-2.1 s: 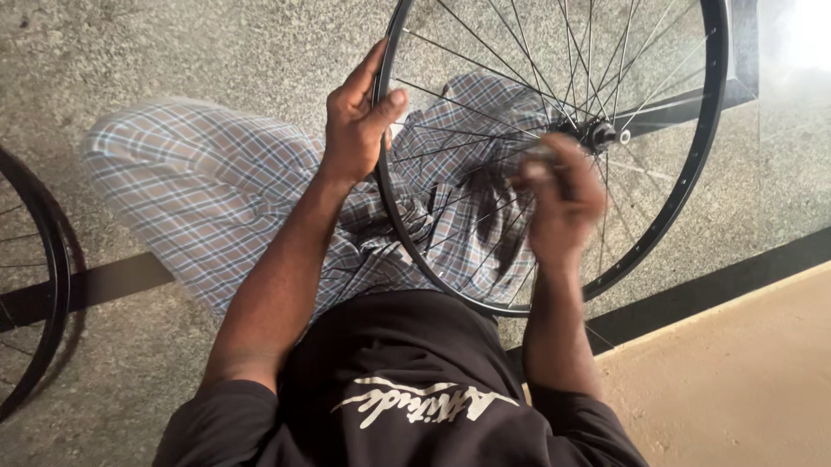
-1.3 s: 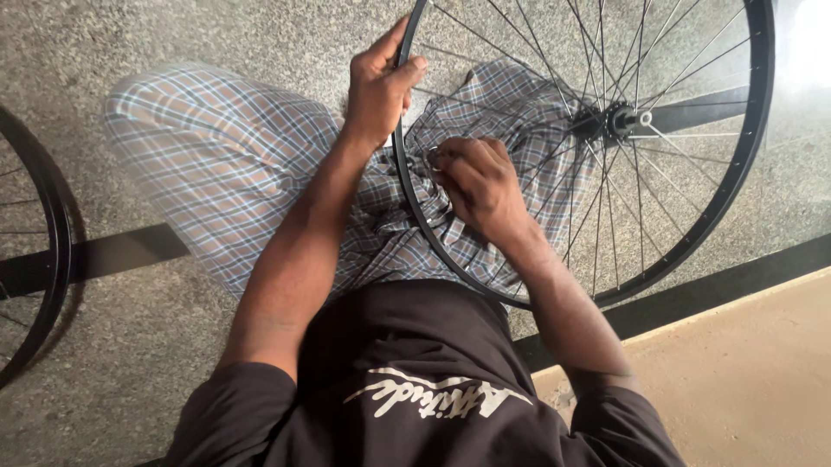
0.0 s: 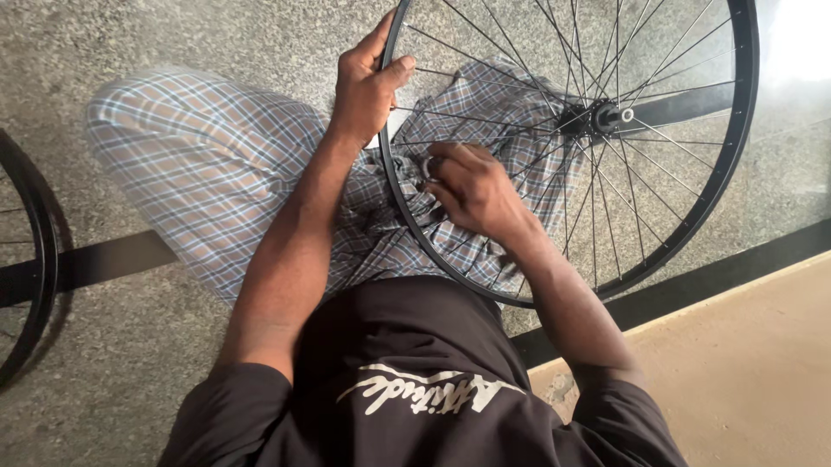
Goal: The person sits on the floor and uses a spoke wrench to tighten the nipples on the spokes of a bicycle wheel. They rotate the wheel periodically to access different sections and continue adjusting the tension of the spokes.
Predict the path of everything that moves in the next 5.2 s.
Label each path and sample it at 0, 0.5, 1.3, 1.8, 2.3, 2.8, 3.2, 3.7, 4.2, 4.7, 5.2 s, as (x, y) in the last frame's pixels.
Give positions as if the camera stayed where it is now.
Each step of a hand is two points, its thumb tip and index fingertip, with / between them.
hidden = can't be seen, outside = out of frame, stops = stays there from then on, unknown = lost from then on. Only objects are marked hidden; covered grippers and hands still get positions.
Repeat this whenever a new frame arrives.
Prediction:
round metal spoke wrench: (430, 169) (421, 175) (412, 182) (420, 176) (418, 175) (419, 179) (420, 181) (432, 172) (423, 182) (428, 192) (438, 173)
left hand: (408, 62)/(397, 5) (412, 65)/(400, 8) (414, 66)/(400, 9) (415, 66)/(405, 9) (416, 68)/(404, 13) (415, 68)/(403, 9) (418, 68)/(403, 9) (416, 66)/(403, 9) (414, 65)/(402, 8) (428, 62)/outside (447, 66)/(441, 1)
right hand: (421, 186)/(434, 177) (411, 193)/(430, 177) (418, 198)/(416, 188) (422, 186)/(426, 169) (417, 188)/(431, 173) (419, 174)/(415, 162) (423, 197)/(426, 187) (433, 190)/(444, 182) (414, 194)/(429, 179) (430, 212)/(434, 198) (446, 177)/(447, 167)

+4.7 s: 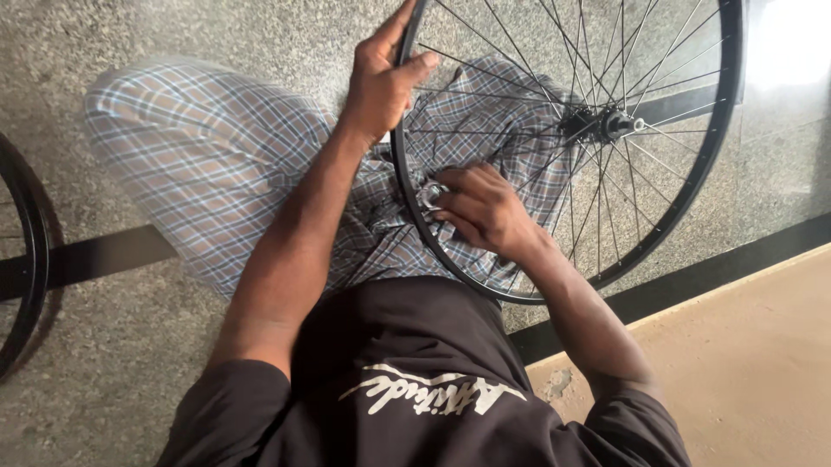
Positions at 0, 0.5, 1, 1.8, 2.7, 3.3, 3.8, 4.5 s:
round metal spoke wrench: (434, 195) (443, 175) (436, 172) (435, 180) stops
left hand: (434, 62)/outside (453, 66)/outside (458, 45)/outside (446, 48)/outside (442, 52)/outside (445, 55)/outside stops
right hand: (436, 215)/(439, 201) (451, 180)/(453, 169) (448, 192)/(441, 155) (425, 199)/(423, 165) (432, 182)/(448, 174) (434, 182)/(444, 172) (434, 185)/(440, 178) (436, 205)/(434, 171)

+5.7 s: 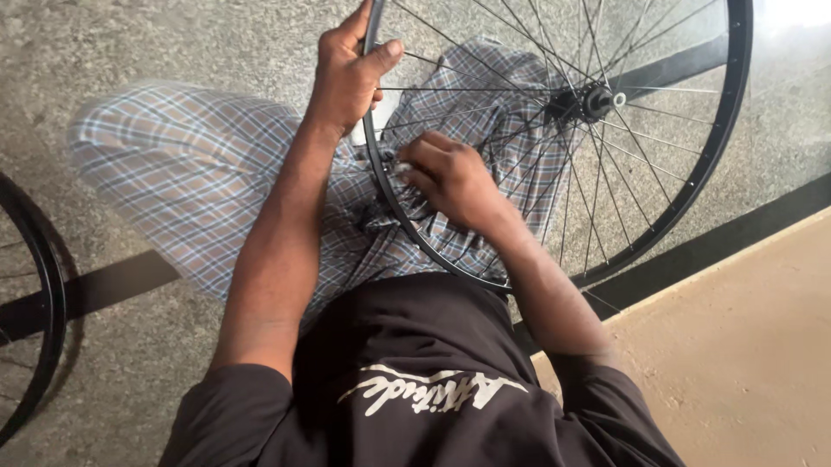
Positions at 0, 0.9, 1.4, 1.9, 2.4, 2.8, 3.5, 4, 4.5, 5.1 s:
round metal spoke wrench: (404, 170) (398, 172) (424, 148) (405, 165) (411, 171) (402, 172) (412, 165) (417, 161) (404, 172) (419, 165)
right hand: (401, 173)/(405, 161) (400, 163)/(403, 158) (429, 164)/(427, 149) (399, 180)/(400, 149) (405, 183)/(405, 150) (414, 194)/(412, 181) (413, 169)/(401, 136) (409, 176)/(417, 162) (402, 173)/(421, 165) (425, 173)/(421, 157)

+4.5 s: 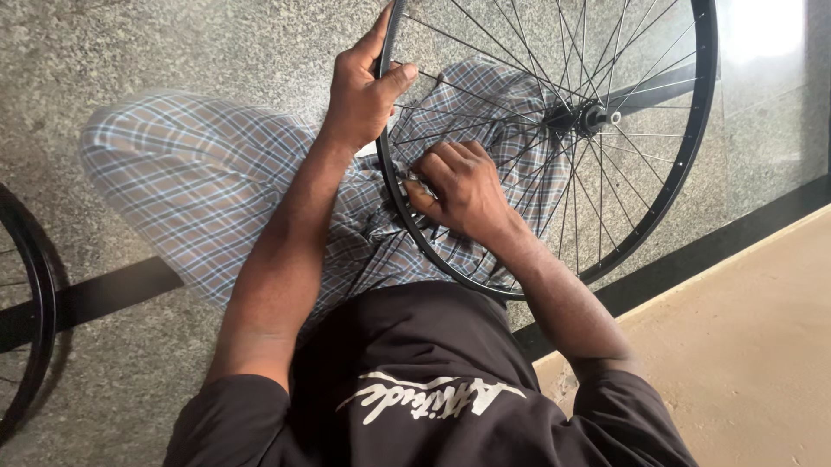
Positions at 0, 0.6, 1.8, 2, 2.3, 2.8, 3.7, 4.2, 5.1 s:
round metal spoke wrench: (413, 182) (427, 176) (420, 199) (410, 201) (420, 205) (413, 169) (426, 176) (416, 177) (405, 169)
left hand: (413, 70)/(392, 2) (411, 74)/(392, 4) (411, 67)/outside (413, 67)/outside (410, 69)/(392, 2) (414, 65)/outside (414, 62)/(409, 22) (417, 58)/(411, 12) (398, 59)/(381, 10)
right hand: (411, 183)/(429, 176) (433, 183)/(430, 168) (419, 225)/(427, 211) (420, 191)/(423, 179) (430, 224)/(432, 213) (413, 175)/(413, 160) (422, 175)/(432, 170) (411, 185)/(425, 170) (408, 173)/(408, 162)

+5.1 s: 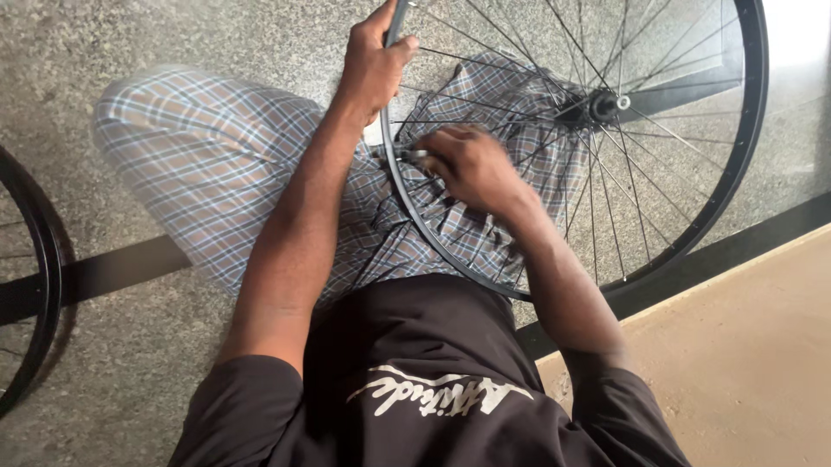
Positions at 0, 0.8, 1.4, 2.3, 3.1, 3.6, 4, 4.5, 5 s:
round metal spoke wrench: (414, 154) (422, 155) (409, 159) (425, 168) (416, 168) (411, 168) (416, 164) (419, 167) (439, 161)
left hand: (411, 44)/outside (422, 45)/outside (422, 40)/outside (423, 46)/outside (419, 50)/outside (423, 51)/outside (420, 52)/outside (425, 52)/outside (430, 43)/outside
right hand: (417, 159)/(417, 148) (429, 169)/(427, 148) (427, 162)/(427, 149) (421, 193)/(413, 158) (418, 188)/(405, 148) (403, 175)/(418, 154) (417, 184)/(418, 168) (424, 194)/(413, 149) (440, 171)/(444, 168)

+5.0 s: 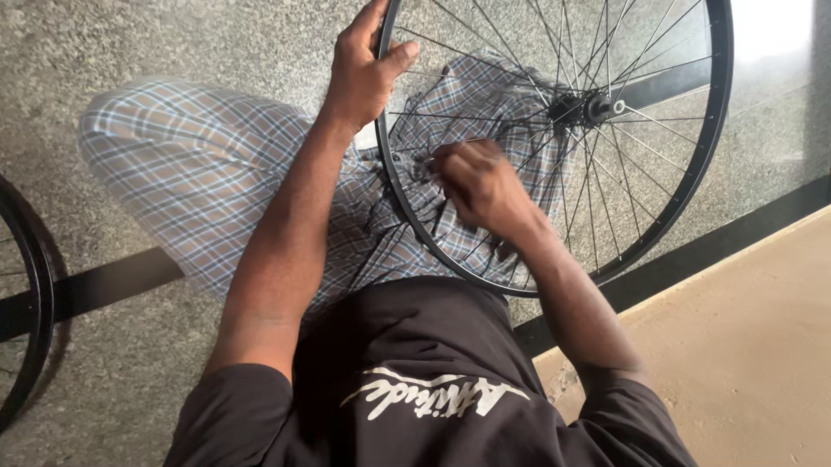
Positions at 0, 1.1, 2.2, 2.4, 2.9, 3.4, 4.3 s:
round metal spoke wrench: (430, 167) (424, 183) (408, 194) (419, 200) (428, 195) (413, 178) (424, 175)
left hand: (416, 47)/outside (418, 47)/outside (396, 22)/outside (413, 34)/outside (411, 43)/outside (413, 50)/outside (431, 40)/(424, 28)
right hand: (431, 177)/(435, 173) (434, 180)/(436, 174) (407, 203)/(413, 180) (416, 224)/(399, 188) (428, 199)/(434, 194) (415, 196)/(417, 182) (428, 199)/(433, 186)

